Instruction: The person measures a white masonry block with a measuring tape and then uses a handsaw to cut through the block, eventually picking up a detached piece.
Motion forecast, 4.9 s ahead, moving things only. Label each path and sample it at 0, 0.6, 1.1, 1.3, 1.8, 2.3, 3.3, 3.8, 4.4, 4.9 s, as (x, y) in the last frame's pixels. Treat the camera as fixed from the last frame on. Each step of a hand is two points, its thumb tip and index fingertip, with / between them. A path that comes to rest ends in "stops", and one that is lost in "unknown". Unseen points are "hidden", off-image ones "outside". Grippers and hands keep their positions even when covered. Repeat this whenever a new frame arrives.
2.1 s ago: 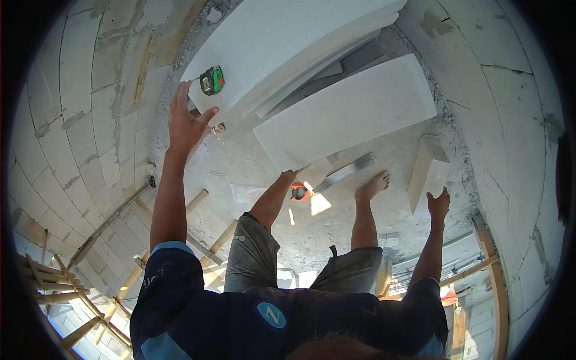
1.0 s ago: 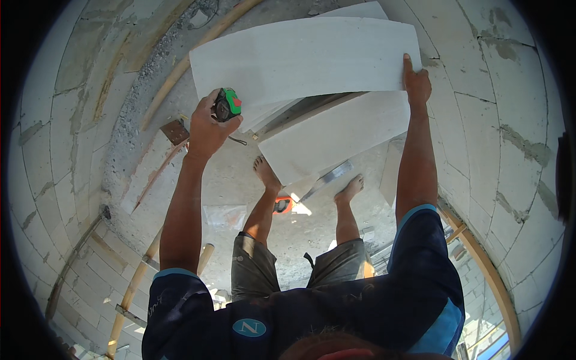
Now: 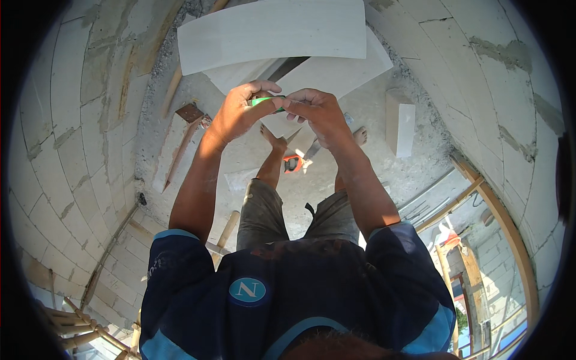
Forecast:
green and black tape measure: (265, 103) (352, 137) (313, 101) (274, 70) (235, 28) (235, 25) (236, 19) (240, 16) stops
left hand: (278, 102)/(277, 92) (366, 149)/(363, 125) (219, 123)/(224, 117) (203, 86)/(205, 87) (177, 47)/(179, 47) (174, 47)/(177, 46) (173, 43)/(175, 43) (177, 39)/(180, 38) stops
right hand: (285, 104)/(285, 105) (383, 150)/(384, 146) (422, 92)/(421, 89) (372, 57)/(367, 50) (320, 12)/(320, 14) (327, 10)/(332, 14) (341, 5)/(345, 9) stops

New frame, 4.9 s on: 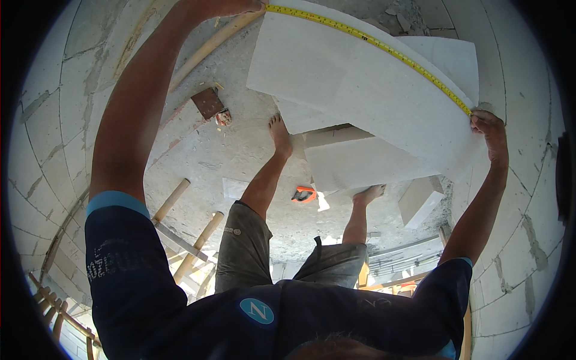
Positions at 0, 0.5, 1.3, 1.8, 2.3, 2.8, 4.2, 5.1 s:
green and black tape measure: (373, 41) (374, 40) (380, 44) (386, 46) (388, 43) (381, 45) (341, 105) (349, 106)
left hand: (258, 7)/(260, 6) (257, 7)/(261, 6) (239, 5)/(237, 6) (239, 5)/(238, 7) (239, 5)/(239, 6) (232, 4)/(233, 3) (238, 76)/(239, 74) (246, 74)/(242, 70)
right hand: (473, 117)/(470, 114) (476, 117)/(473, 114) (473, 109)/(469, 104) (475, 110)/(468, 106) (477, 108)/(471, 104) (471, 108)/(466, 106) (449, 166)/(446, 162) (452, 168)/(448, 165)

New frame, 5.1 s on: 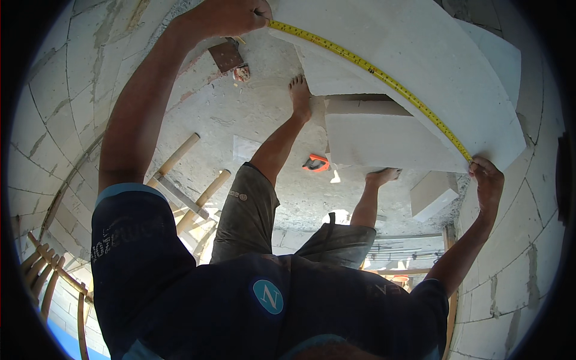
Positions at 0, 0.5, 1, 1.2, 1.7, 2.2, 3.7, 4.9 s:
green and black tape measure: (376, 73) (378, 85) (378, 83) (381, 81) (378, 81) (361, 101) outside (308, 38)
large white masonry block: (409, 56) (409, 56) (409, 56) (409, 56) (409, 56) (409, 56) (400, 82) (385, 118)
left hand: (261, 26)/(257, 23) (239, 21)/(240, 20) (237, 24)/(238, 23) (237, 22)/(238, 21) (236, 22)/(238, 22) (217, 48)/(220, 39) outside (363, 57)/(350, 12)
right hand: (475, 166)/(471, 161) (465, 158)/(463, 152) (466, 154)/(463, 148) (465, 155)/(463, 149) (464, 154)/(461, 150) (456, 163)/(452, 158) (444, 172)/(443, 155) (406, 194)/(402, 181)

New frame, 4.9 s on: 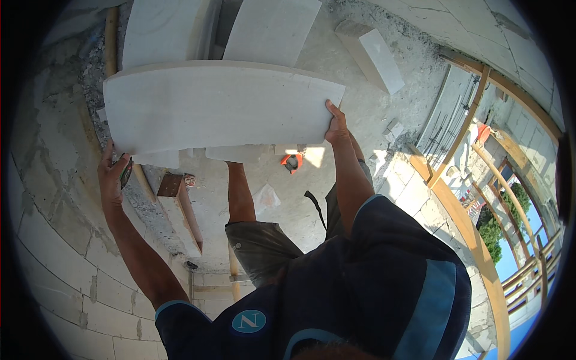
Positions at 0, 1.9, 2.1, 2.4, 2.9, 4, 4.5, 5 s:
green and black tape measure: (125, 171) (152, 30) stops
large white masonry block: (221, 106) (229, 101) (233, 98) (234, 86) stops
handsaw with orange handle: (292, 159) (292, 159) (292, 159) (292, 159) (291, 123) (352, 180) (313, 161) (307, 160)
left hand: (127, 155)/(117, 141) (247, 73)/(226, 60) (256, 71)/(231, 57) (240, 68)/(219, 53) (226, 52)/(204, 39) (265, 73)/(254, 47) stops
right hand: (328, 101)/(322, 95) (377, 212)/(383, 210) (361, 223)/(369, 221) (300, 179)/(308, 171) (284, 166)/(285, 163) (335, 226)/(340, 220) (306, 208)/(318, 191) (302, 206)/(311, 188)

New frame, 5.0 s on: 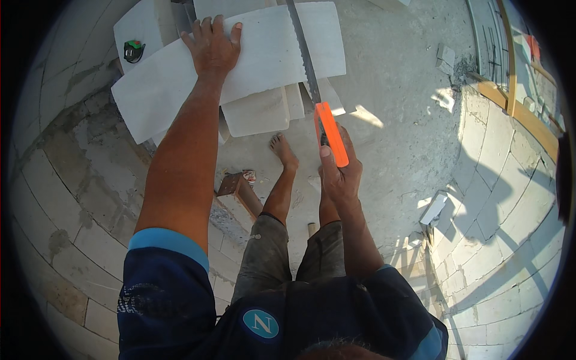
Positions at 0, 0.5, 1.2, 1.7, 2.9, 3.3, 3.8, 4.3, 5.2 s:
handsaw with orange handle: (314, 88) (316, 96) (307, 83) (310, 84) (311, 77) (313, 86) (317, 103) (313, 122) (310, 113)
right hand: (324, 148)/(335, 124) (320, 155)/(336, 131) (321, 149)/(332, 130) (322, 153)/(335, 134) (311, 105)/(317, 93) (312, 110)/(319, 93) (315, 121)/(323, 102) (311, 138)/(320, 119) (311, 144)/(318, 128)

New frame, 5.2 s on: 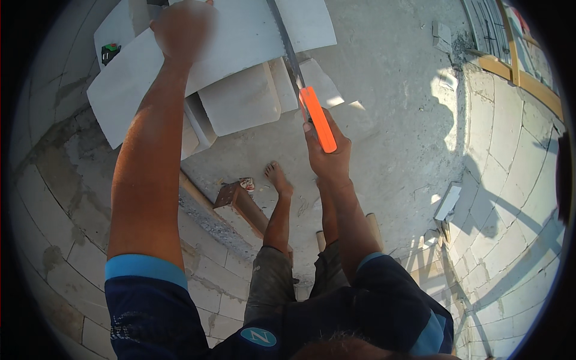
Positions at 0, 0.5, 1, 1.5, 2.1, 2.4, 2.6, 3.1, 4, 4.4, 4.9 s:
handsaw with orange handle: (300, 79) (307, 92) (312, 109) (310, 102) (305, 49) (303, 20) (297, 4) outside (283, 0) (304, 13) outside
left hand: (209, 5)/outside (211, 2)/outside (209, 3)/outside (209, 1)/outside (190, 18)/(162, 10) (198, 21)/(168, 13) (199, 20)/(171, 13) (205, 24)/(178, 17) (230, 9)/(209, 7) (210, 13)/(188, 17) (210, 16)/(192, 19)
right hand: (309, 127)/(315, 109) (316, 147)/(325, 126) (319, 160)/(327, 141) (317, 148)/(327, 129) (310, 96)/(323, 79) (315, 41)/(331, 36) (307, 19)/(322, 25) (292, 12)/(305, 21) (280, 38)/(303, 44) (305, 54)/(323, 58) (303, 19)/(318, 35)

